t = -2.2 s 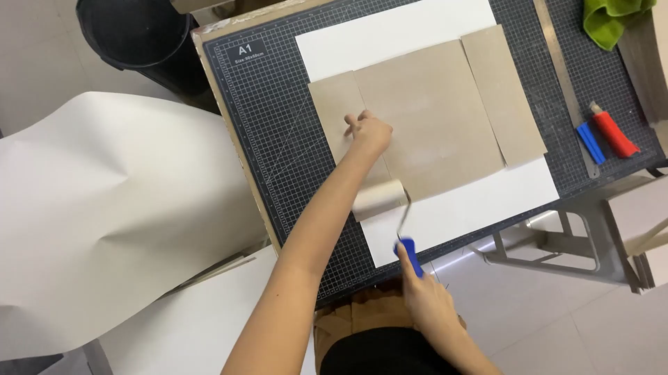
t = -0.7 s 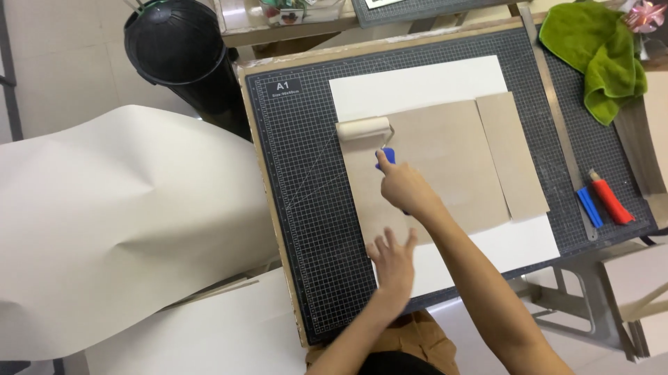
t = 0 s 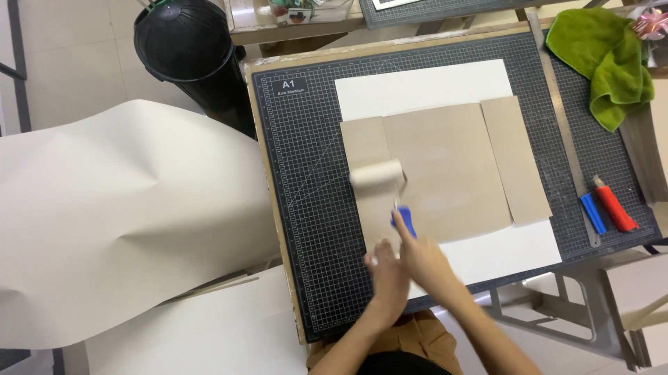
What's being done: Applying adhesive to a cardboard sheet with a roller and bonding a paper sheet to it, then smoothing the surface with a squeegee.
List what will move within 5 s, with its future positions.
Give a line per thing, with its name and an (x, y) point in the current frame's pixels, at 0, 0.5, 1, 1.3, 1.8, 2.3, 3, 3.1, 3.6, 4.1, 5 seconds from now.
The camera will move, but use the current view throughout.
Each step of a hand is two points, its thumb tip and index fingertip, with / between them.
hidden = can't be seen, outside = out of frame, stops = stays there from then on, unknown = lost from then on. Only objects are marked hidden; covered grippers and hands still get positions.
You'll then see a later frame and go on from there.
paint roller with blue handle: (401, 193) (423, 263) (433, 239) (442, 218) (496, 204) (531, 196) (566, 206) (560, 219) (539, 192) (516, 122) (487, 116)
left hand: (394, 266)/(396, 251) (400, 196)/(404, 184) (384, 186)/(388, 180) (386, 189)/(388, 180) (405, 182)/(395, 180) (401, 184)/(392, 180) (401, 178)/(409, 180) (405, 179)/(401, 180) (403, 178)/(388, 181) (396, 184)/(389, 184) (397, 190)/(396, 186)
right hand: (402, 249)/(394, 212) (429, 335)/(416, 292) (498, 272)/(462, 260) (494, 232)/(470, 230) (556, 216)/(527, 215) (593, 213)/(558, 201) (615, 250)/(591, 224) (588, 270)/(571, 243) (545, 236)/(534, 213) (516, 154)/(507, 137) (484, 150)/(474, 133)

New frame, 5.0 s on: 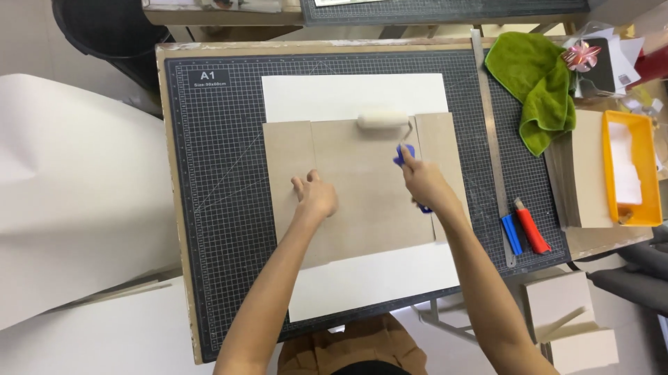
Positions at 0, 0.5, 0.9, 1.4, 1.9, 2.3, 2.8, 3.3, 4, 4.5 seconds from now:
paint roller with blue handle: (406, 136) (390, 170) (394, 268) (367, 216) (352, 197) (362, 241) (364, 256) (335, 227) (305, 148) (338, 284)
left hand: (323, 203)/(324, 198) (326, 203)/(326, 199) (316, 200)/(325, 200) (315, 268)/(324, 247) (328, 284)/(332, 256) (311, 295)/(320, 265) (301, 291)/(315, 259) (320, 280)/(330, 259) (319, 283)/(333, 250) (316, 209)/(332, 200)
right hand: (399, 173)/(394, 153) (388, 210)/(380, 188) (398, 324)/(395, 290) (367, 267)/(364, 230) (350, 245)/(346, 210) (364, 306)/(358, 265) (361, 310)/(356, 275) (330, 274)/(324, 245) (296, 184)/(296, 161) (342, 352)/(332, 310)

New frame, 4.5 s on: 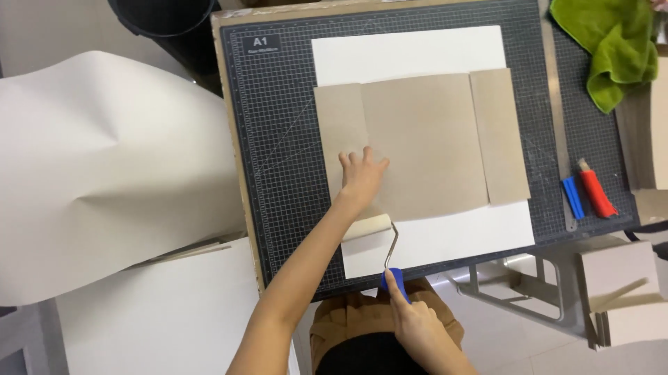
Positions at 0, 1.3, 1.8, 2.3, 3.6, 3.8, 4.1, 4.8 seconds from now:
paint roller with blue handle: (392, 246) (447, 202) (482, 170) (479, 130) (527, 91) (533, 139) (538, 112) (538, 127)
left hand: (366, 176)/(382, 167) (367, 188)/(373, 160) (366, 189)/(374, 159) (364, 186)/(372, 159) (485, 200)/(493, 185) (491, 193)/(490, 180) (484, 194)/(483, 182) (481, 196)/(485, 179)
right hand: (400, 309)/(388, 271) (444, 256)/(438, 226) (484, 207)/(470, 187) (479, 172)/(473, 150) (521, 123)/(512, 107) (526, 171)/(521, 150) (543, 140)/(529, 125) (537, 165)/(527, 147)

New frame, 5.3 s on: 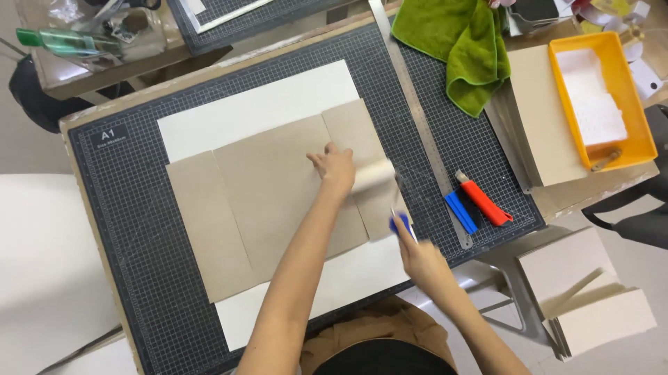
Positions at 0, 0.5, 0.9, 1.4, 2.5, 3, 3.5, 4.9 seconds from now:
paint roller with blue handle: (396, 196) (417, 247) (414, 242) (377, 144) (587, 189) stops
narrow cardboard strip: (363, 161) (363, 161) (363, 161) (363, 161) (363, 161) (366, 169) (373, 160) (400, 173)
left hand: (342, 167)/(347, 158) (344, 163)/(347, 157) (341, 163)/(347, 158) (358, 225)/(365, 204) (333, 229)/(339, 204) (330, 224)/(339, 202) (335, 211)/(339, 189) (323, 167)/(340, 103)
right hand: (398, 241)/(396, 214) (424, 302)/(417, 269) (418, 295)/(413, 261) (377, 179)/(373, 162) (420, 170)/(415, 160) (391, 167)/(389, 167) (396, 158)/(390, 158) (415, 243)/(432, 196)

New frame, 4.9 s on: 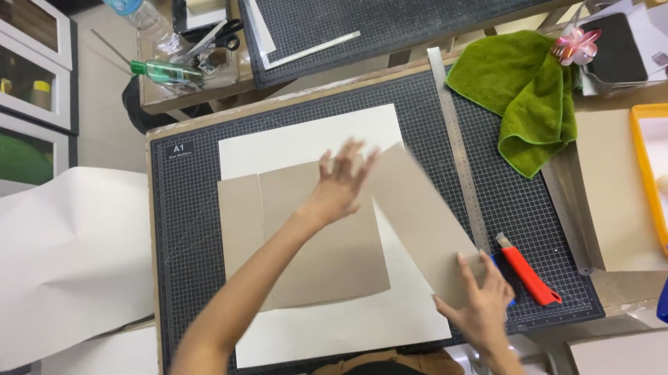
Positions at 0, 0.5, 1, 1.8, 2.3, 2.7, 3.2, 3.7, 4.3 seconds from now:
narrow cardboard strip: (428, 226) (401, 209) (397, 211) (394, 209) (394, 209) (393, 208) (393, 206) (404, 209) (400, 214)
left hand: (352, 206)/(374, 151) (364, 214)/(366, 166) (364, 214)/(368, 170) (360, 210)/(367, 168) (361, 210)/(369, 169) (361, 211)/(368, 170) (360, 204)/(369, 167) (387, 186)/(386, 167) (406, 220)/(408, 153)
right hand: (435, 302)/(459, 257) (390, 271)/(418, 243) (386, 273)/(414, 246) (392, 269)/(412, 246) (392, 274)/(403, 249) (390, 285)/(403, 254) (392, 280)/(402, 251) (393, 282)/(407, 252) (387, 280)/(398, 253)

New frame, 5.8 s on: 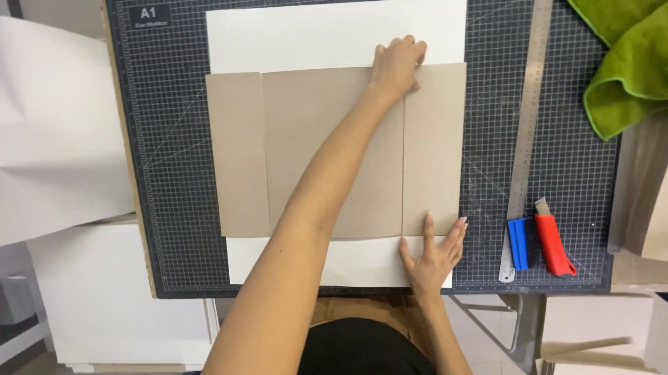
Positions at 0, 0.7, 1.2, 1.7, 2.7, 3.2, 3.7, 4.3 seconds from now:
large cardboard sheet: (334, 153) (334, 151) (334, 150) (331, 153) (332, 149) (331, 147) (339, 142) (341, 141)
left hand: (418, 83)/(417, 65) (389, 58)/(415, 59) (395, 60)/(418, 58) (391, 55)/(414, 66) (394, 56)/(413, 60) (394, 55)/(413, 59) (401, 51)/(419, 55) (402, 49)/(420, 55)
right hand: (403, 237)/(428, 215) (402, 235)/(431, 210) (401, 233)/(431, 209) (397, 235)/(430, 211) (400, 235)/(433, 210) (399, 233)/(433, 208) (397, 237)/(425, 237) (402, 233)/(428, 237)

